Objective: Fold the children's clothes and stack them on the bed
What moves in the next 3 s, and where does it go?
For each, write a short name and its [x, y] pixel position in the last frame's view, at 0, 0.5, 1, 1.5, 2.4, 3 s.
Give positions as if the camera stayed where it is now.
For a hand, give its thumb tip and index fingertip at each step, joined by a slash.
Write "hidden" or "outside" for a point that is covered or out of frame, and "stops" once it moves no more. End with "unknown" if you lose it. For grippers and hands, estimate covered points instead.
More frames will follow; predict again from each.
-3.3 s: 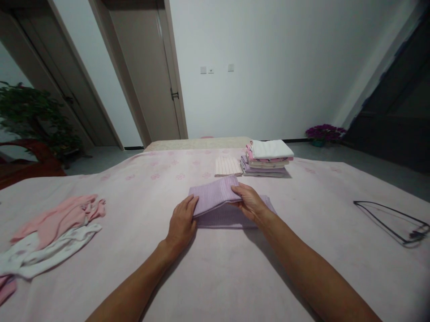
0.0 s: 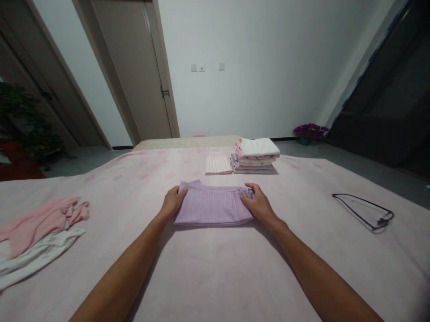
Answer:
lilac ribbed pants: [212, 206] [197, 203] [195, 204] [186, 205] [197, 199] [207, 196]
right hand: [242, 195]/[245, 185] [218, 189]/[220, 179] [205, 204]/[208, 191] [206, 202]/[206, 190] [190, 215]/[187, 203] [207, 201]/[205, 186]

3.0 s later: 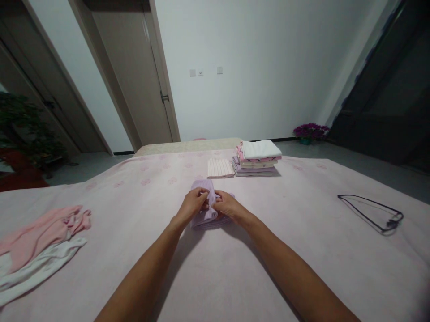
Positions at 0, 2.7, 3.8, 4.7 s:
lilac ribbed pants: [210, 202] [216, 160] [217, 164] [219, 163]
left hand: [207, 193]/[209, 192] [183, 206]/[179, 194] [185, 207]/[184, 196] [184, 207]/[186, 198]
right hand: [210, 207]/[208, 192] [221, 157]/[224, 150] [213, 157]/[216, 149] [216, 190]/[214, 181]

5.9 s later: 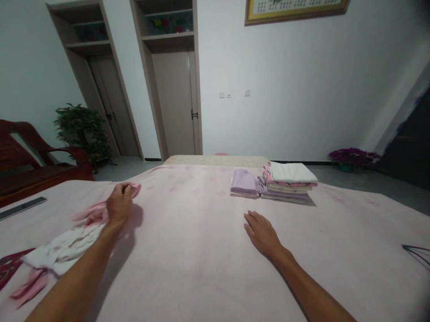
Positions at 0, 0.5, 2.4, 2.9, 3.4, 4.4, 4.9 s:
pink leggings with daisy print: [105, 207] [209, 231] [231, 222] [230, 233] stops
left hand: [132, 187]/[133, 186] [193, 213]/[195, 212] [187, 223]/[188, 227] [165, 214]/[159, 221] unknown
right hand: [247, 225]/[245, 216] [251, 221]/[246, 219] [284, 224]/[284, 219] [284, 210]/[285, 216] [274, 203]/[275, 204] [273, 202]/[277, 199] [269, 214]/[268, 206]

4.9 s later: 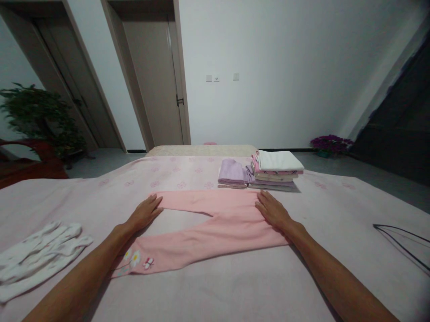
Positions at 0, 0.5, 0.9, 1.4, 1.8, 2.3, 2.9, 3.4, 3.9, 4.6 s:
pink leggings with daisy print: [218, 224] [216, 227] [218, 228] [220, 233] [221, 233] [221, 232] [222, 230] [226, 228] [225, 227] [225, 231]
left hand: [163, 208]/[163, 198] [127, 246]/[119, 251] [122, 248]/[115, 253] [114, 264]/[114, 257] [189, 227]/[191, 229] [209, 210]/[206, 218] [156, 194]/[149, 198] [162, 176]/[157, 179] [188, 189]/[188, 190] [197, 235]/[199, 224]
right hand: [256, 205]/[255, 196] [276, 223]/[285, 229] [282, 224]/[281, 223] [287, 224]/[287, 218] [251, 215]/[247, 206] [247, 222]/[244, 211] [261, 194]/[264, 193] [263, 191]/[266, 193] [261, 191]/[261, 186] [241, 224]/[237, 214]

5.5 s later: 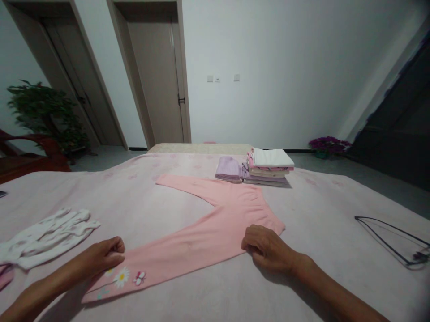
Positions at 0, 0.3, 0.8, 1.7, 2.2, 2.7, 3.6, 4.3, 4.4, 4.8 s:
left hand: [122, 254]/[117, 256] [167, 239]/[171, 240] [200, 282]/[215, 247] [195, 281]/[209, 251] [159, 266]/[172, 240] [135, 235]/[140, 220] [163, 248]/[172, 230] [172, 230]/[181, 226] [167, 207]/[172, 207] [162, 182]/[164, 181]
right hand: [257, 248]/[248, 251] [244, 225]/[236, 221] [248, 216]/[248, 202] [242, 199]/[245, 191] stops

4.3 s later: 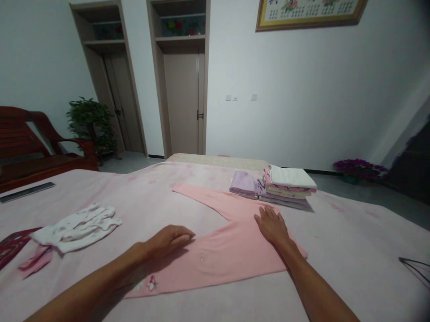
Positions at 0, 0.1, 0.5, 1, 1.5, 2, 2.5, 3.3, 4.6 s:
pink leggings with daisy print: [232, 236] [232, 236] [232, 237] [233, 238] [232, 238] [231, 238] [221, 241] [219, 257] [226, 228]
left hand: [187, 238]/[195, 235] [184, 215]/[187, 215] [179, 190]/[181, 189] [184, 184]/[184, 181] [185, 185]/[184, 185] [174, 189]/[177, 185] [150, 211]/[151, 210] [116, 280]/[112, 286] [165, 209]/[164, 203]
right hand: [258, 217]/[262, 209] [258, 218]/[262, 209] [259, 218]/[260, 209] [258, 217]/[261, 209] [261, 215]/[262, 209] [274, 213]/[280, 206] [286, 215]/[283, 211] [303, 247]/[300, 244] [289, 224]/[293, 222]

